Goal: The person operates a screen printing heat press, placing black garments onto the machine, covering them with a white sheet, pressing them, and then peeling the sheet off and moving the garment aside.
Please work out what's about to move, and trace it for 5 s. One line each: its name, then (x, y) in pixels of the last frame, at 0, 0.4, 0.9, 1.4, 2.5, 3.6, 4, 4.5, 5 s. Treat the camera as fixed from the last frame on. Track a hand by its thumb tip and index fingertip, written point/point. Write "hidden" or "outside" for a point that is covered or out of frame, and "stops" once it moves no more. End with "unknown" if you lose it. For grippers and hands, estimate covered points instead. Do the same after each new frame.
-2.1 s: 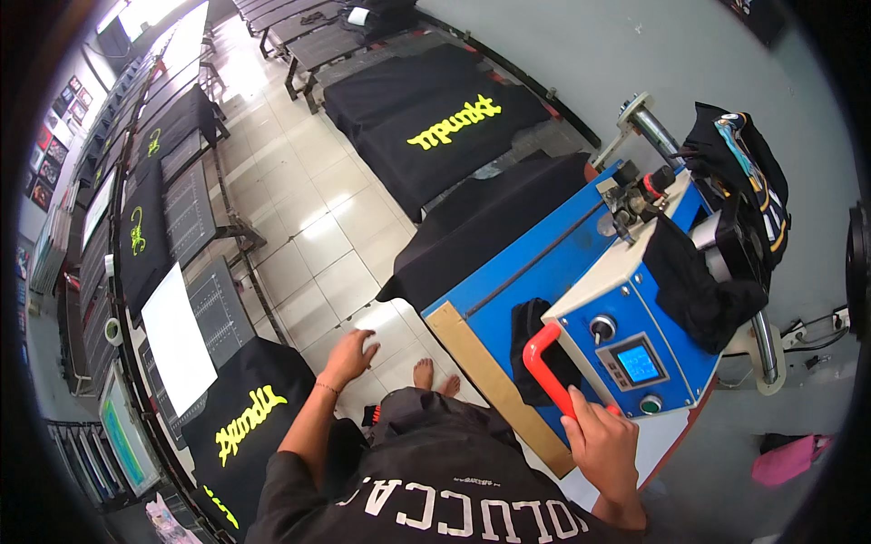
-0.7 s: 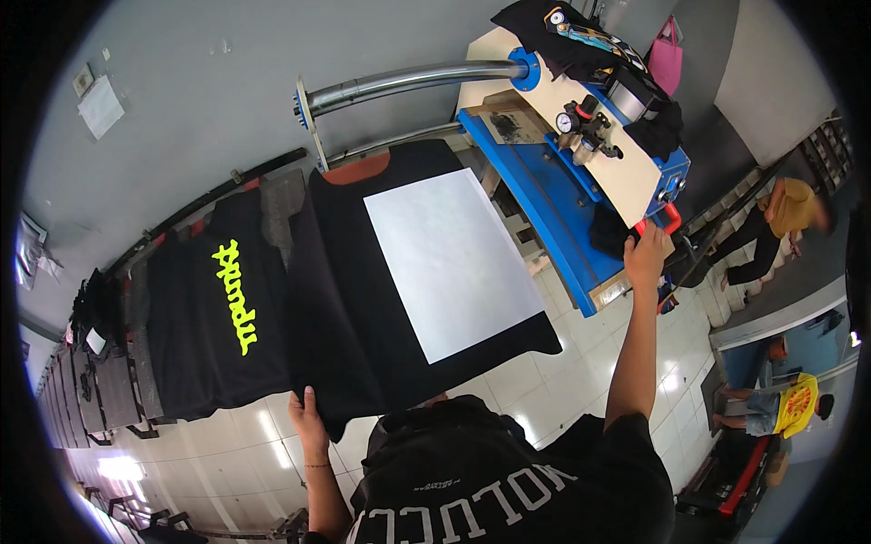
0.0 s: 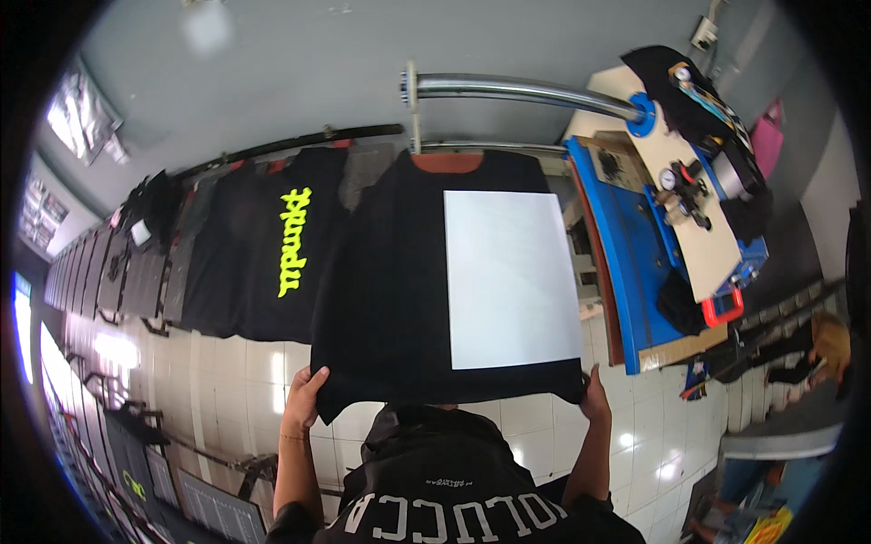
black shirt panel with neon yellow lettering: (442, 286) (432, 293) (250, 206) (225, 122) (244, 268) (253, 245) stops
white cover sheet: (510, 279) (513, 272) (388, 130) (282, 30) (296, 252) (272, 257) stops
black shirt panel with neon yellow lettering: outside outside outside outside outside outside outside outside (508, 502)
left hand: (325, 368)/(335, 367) (277, 338)/(288, 326) (96, 214)/(106, 208) (101, 159)/(110, 153) (192, 322)/(193, 331) (370, 280)/(376, 277) (519, 426)/(517, 426) (532, 508)/(547, 507) (450, 516)/(457, 505)
right hand: (594, 365)/(572, 368) (651, 361)/(642, 342) (438, 35)/(424, 38) (318, 9)/(317, 13) (358, 350)/(362, 362) outside/(541, 543) outside outside outside

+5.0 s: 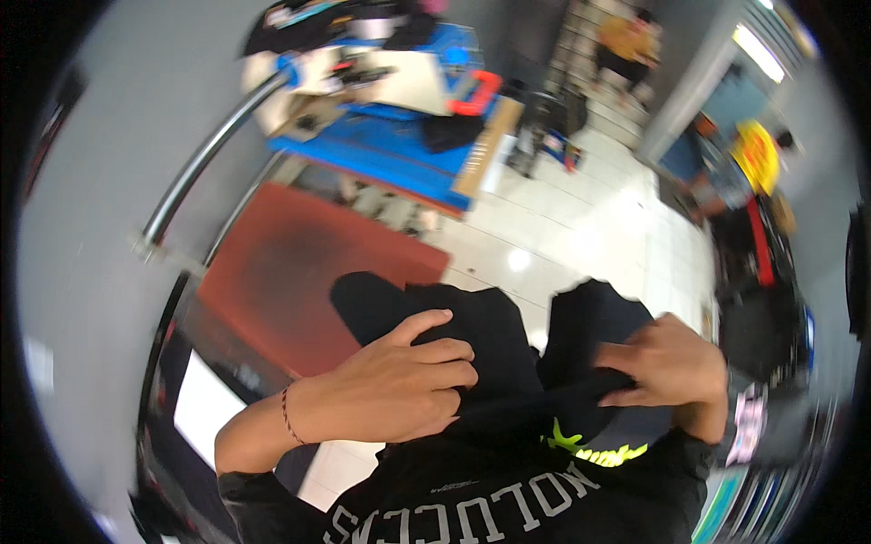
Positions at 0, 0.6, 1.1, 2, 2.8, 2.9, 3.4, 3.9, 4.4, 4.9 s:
black shirt panel with neon yellow lettering: (531, 367) (285, 279) (330, 289) (318, 306) (308, 317) (320, 312) (328, 307) (307, 302) (280, 293) (286, 300)
left hand: (447, 423)/(435, 411) (120, 374)/(96, 353) (181, 309)/(180, 314) (270, 412)/(277, 411) (247, 401)/(237, 399) (230, 360)/(223, 355) (227, 334)/(222, 327) (190, 306)/(182, 309) (324, 424)/(325, 428) (326, 453)/(328, 444)
right hand: (607, 409)/(611, 369) outside (260, 163)/(262, 156) (458, 245)/(470, 250) (335, 239)/(333, 232) (287, 214)/(282, 205) (281, 203)/(282, 197) (257, 195)/(254, 189) (420, 233)/(424, 244) (469, 254)/(472, 257)

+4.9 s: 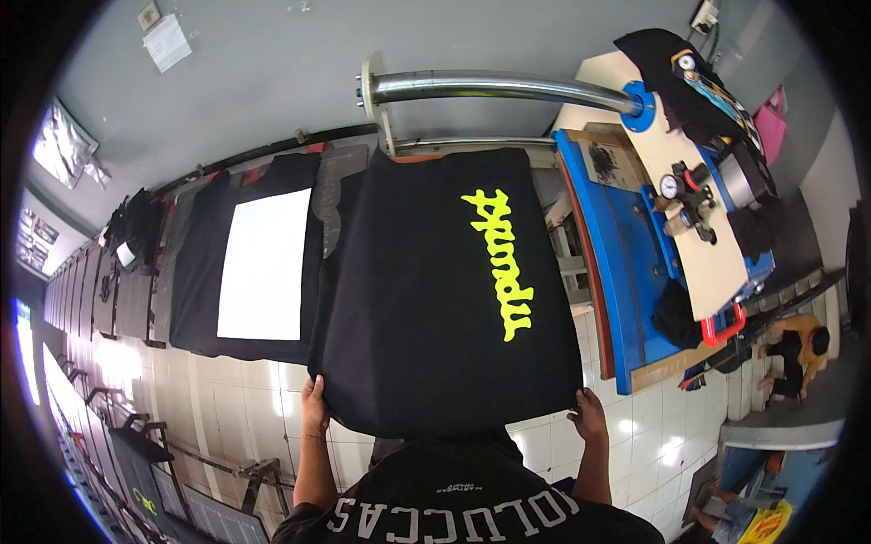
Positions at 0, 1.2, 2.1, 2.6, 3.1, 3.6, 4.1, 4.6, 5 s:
blue and cream heat press head with red handle: (667, 224) (667, 224) (667, 224) (667, 224) (667, 224) (667, 224) (670, 228) (660, 240) (655, 242)
black shirt panel with neon yellow lettering: (446, 292) (533, 287) stops
white cover sheet: hidden outside outside (468, 345) (472, 292) (479, 277) (532, 275) (573, 270) hidden
left hand: (320, 375)/(329, 370) (490, 402)/(509, 391) (493, 424)/(507, 416) (371, 333)/(418, 343) (418, 309)/(420, 303) (426, 301)/(417, 295) (485, 307)/(470, 300) (522, 349)/(520, 347) (533, 359)/(533, 358)
right hand: (578, 390)/(577, 393) outside outside (458, 438)/(460, 413) (686, 356)/(705, 335) (696, 325)/(708, 325) (696, 335)/(708, 324) (739, 320)/(757, 294) (737, 323)/(755, 295)

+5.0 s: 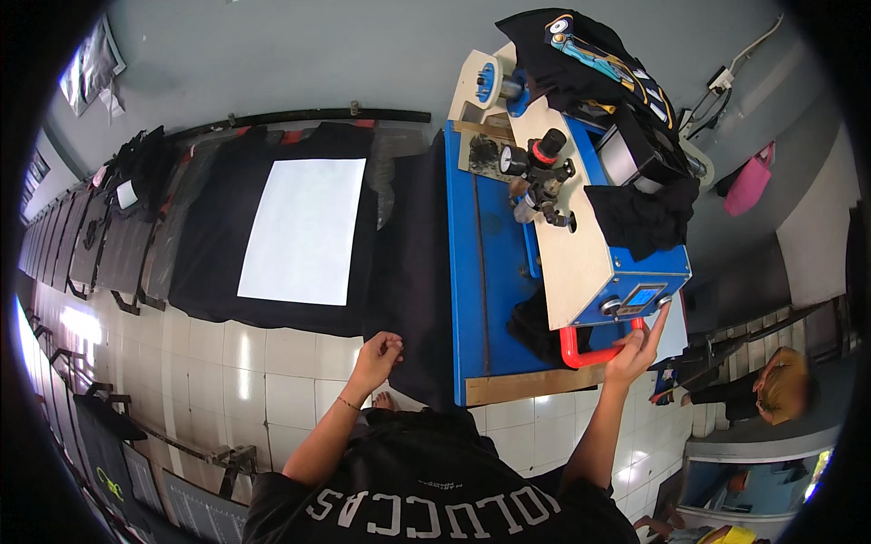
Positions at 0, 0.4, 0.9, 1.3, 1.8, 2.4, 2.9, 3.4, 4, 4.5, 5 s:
white cover sheet: (302, 231) (302, 231) (302, 231) (302, 231) (299, 226) (340, 234) (378, 228) (425, 210) (356, 242) (277, 303) (265, 523)
left hand: (398, 343)/(401, 342) (369, 346)/(371, 346) (268, 311)/(269, 310) (253, 311)/(257, 312) (248, 302)/(255, 298) (302, 283)/(289, 258) (308, 262)/(295, 237) (330, 218)/(321, 196) (313, 340)/(308, 281) (233, 360)/(234, 358) outside
right hand: (639, 333)/(668, 303) (641, 330)/(667, 301) (594, 363)/(600, 343) (289, 317)/(289, 301) (263, 303)/(265, 282) (356, 268)/(360, 271) (413, 260)/(415, 264) (447, 270)/(454, 269) (328, 274)/(338, 270) (284, 346)/(279, 330) (384, 382)/(376, 372)

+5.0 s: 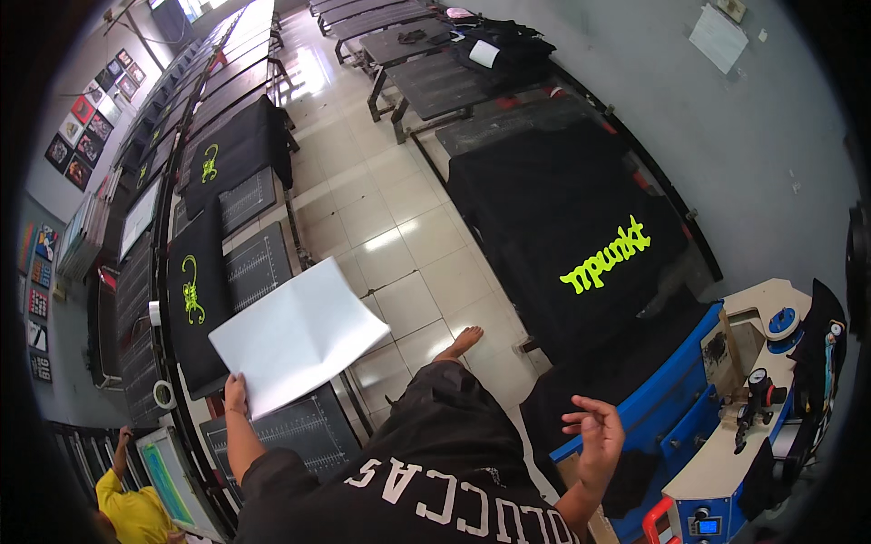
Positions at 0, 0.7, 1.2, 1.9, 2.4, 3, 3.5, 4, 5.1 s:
white cover sheet: (297, 337) (284, 396) hidden hidden hidden hidden hidden hidden hidden
left hand: (240, 372)/(243, 368) (231, 344)/(216, 337) (565, 317)/(576, 303) (555, 346)/(573, 326) unknown
right hand: (589, 415)/(584, 402) (671, 523)/(673, 505) outside/(656, 539) outside/(654, 535) outside/(655, 535) outside/(655, 536) outside/(655, 535) outside/(652, 535) (660, 537)/(655, 532)

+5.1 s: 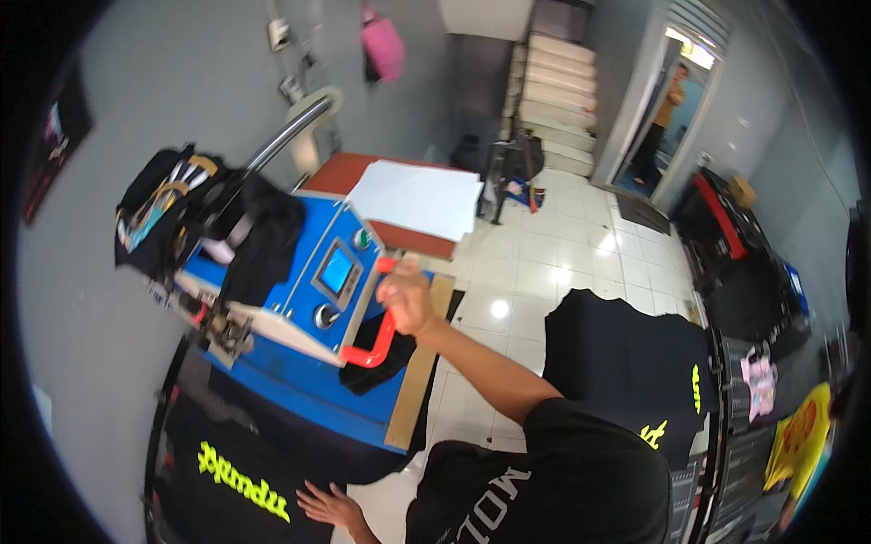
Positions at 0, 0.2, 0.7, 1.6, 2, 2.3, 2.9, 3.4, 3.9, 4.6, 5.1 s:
blue and cream heat press head with red handle: (279, 299) (279, 299) (289, 323) (262, 340) (253, 370) (235, 378) (181, 483) stops
black shirt panel with neon yellow lettering: (293, 435) (293, 435) (293, 435) (286, 492) (284, 530) (283, 533) outside outside outside hidden outside
white cover sheet: hidden hidden hidden (266, 483) (266, 483) (266, 483) (256, 509) hidden hidden hidden outside
left hand: (330, 485)/(305, 484) (332, 487)/(305, 485) (347, 485)/(344, 488) outside outside outside outside unknown
right hand: (388, 291)/(388, 299) (391, 287)/(387, 299) (402, 282)/(395, 291) (379, 280)/(385, 283) (366, 324)/(368, 301) (364, 321)/(366, 297) (408, 424)/(409, 425) unknown

